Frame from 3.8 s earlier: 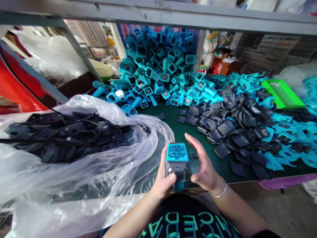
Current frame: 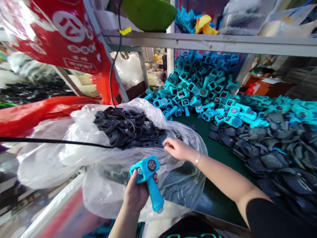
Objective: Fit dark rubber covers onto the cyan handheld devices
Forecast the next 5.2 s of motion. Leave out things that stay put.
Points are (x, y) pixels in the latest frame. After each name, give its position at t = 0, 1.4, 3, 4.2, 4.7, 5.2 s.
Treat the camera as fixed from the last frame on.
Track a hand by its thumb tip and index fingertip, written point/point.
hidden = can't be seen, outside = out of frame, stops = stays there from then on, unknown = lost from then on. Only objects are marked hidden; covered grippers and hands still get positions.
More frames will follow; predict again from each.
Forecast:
cyan hammer-shaped device: (147, 172) (187, 176) hidden (209, 182) (141, 220) hidden
dark rubber cover: hidden (207, 176) hidden (209, 162) hidden hidden
dark rubber cover: hidden hidden (253, 162) (211, 200) hidden hidden
left hand: (140, 168)/(147, 165) (180, 160)/(191, 176) unknown
right hand: (165, 148)/(162, 147) (207, 185)/(205, 165) (252, 160)/(249, 159) (220, 223)/(211, 161) (194, 151)/(193, 146) (165, 117)/(167, 114)

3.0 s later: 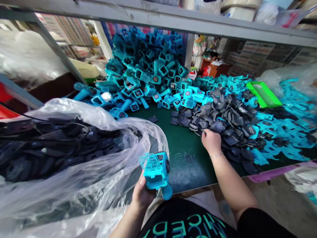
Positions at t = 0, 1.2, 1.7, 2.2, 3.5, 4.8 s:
cyan hammer-shaped device: hidden (157, 170) outside hidden hidden hidden
cyan hammer-shaped device: hidden hidden hidden (115, 109) (144, 163) (137, 172)
dark rubber cover: (204, 134) (159, 187) hidden hidden hidden hidden
right hand: (203, 133)/(202, 132) (165, 205)/(162, 148) (152, 142)/(152, 138) (115, 115)/(117, 110) unknown

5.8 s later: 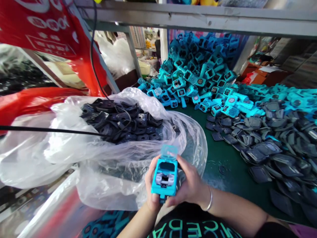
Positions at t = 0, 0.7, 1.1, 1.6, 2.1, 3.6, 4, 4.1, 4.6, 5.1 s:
cyan hammer-shaped device: (165, 177) (152, 169) (173, 154) (196, 161) (209, 163) (183, 178) hidden hidden hidden hidden
cyan hammer-shaped device: hidden hidden hidden hidden hidden hidden hidden hidden (211, 134) (158, 173)
dark rubber cover: hidden (160, 135) (179, 167) (196, 174) (223, 171) hidden hidden hidden hidden hidden
right hand: (165, 205)/(170, 152) (160, 142)/(158, 132) (181, 175)/(176, 158) (212, 191)/(205, 147) (232, 170)/(213, 149) (183, 202)/(183, 164) (217, 111)/(221, 106) (221, 108)/(225, 105) (215, 140)/(207, 120) (162, 130)/(156, 129)

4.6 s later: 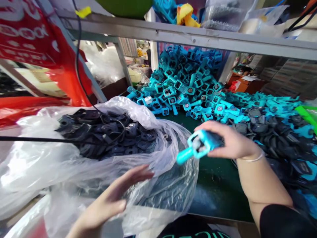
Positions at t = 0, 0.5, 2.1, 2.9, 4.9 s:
cyan hammer-shaped device: (201, 144) (147, 191) hidden (183, 172) hidden
right hand: (205, 150)/(196, 130) (152, 140)/(146, 139) (198, 175)/(192, 155) (191, 188)/(192, 164) (208, 120)/(214, 112)

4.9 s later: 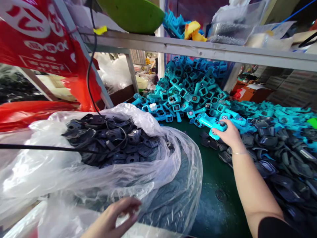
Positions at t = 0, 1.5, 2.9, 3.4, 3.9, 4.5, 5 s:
cyan hammer-shaped device: (215, 126) hidden (175, 181) (191, 186) (196, 191) (197, 198) (190, 193)
dark rubber cover: hidden hidden hidden (218, 194) (207, 205) (196, 219) (181, 205)
right hand: (214, 129)/(220, 121) (181, 205)/(180, 186) (220, 156)/(220, 158) (211, 201)/(209, 171) (197, 217)/(201, 191) outside/(204, 171) (208, 208)/(208, 199)

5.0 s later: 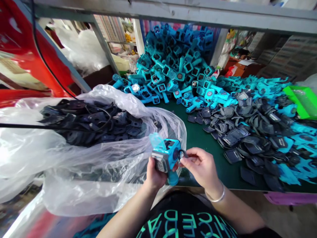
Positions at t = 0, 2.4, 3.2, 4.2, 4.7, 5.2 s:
cyan hammer-shaped device: hidden (197, 104) (119, 168) (165, 165) (169, 161) (184, 165)
dark rubber cover: hidden hidden hidden (181, 165) (185, 159) (185, 147)
left hand: (150, 157)/(171, 157) (136, 192)/(142, 185) (104, 177)/(118, 164) (151, 160)/(171, 166) (156, 157)/(179, 153) (173, 179)/(178, 144)
right hand: (180, 160)/(183, 155) (202, 107)/(203, 109) (133, 133)/(132, 133) (174, 185)/(175, 155) (176, 178)/(181, 145) (180, 202)/(185, 143)

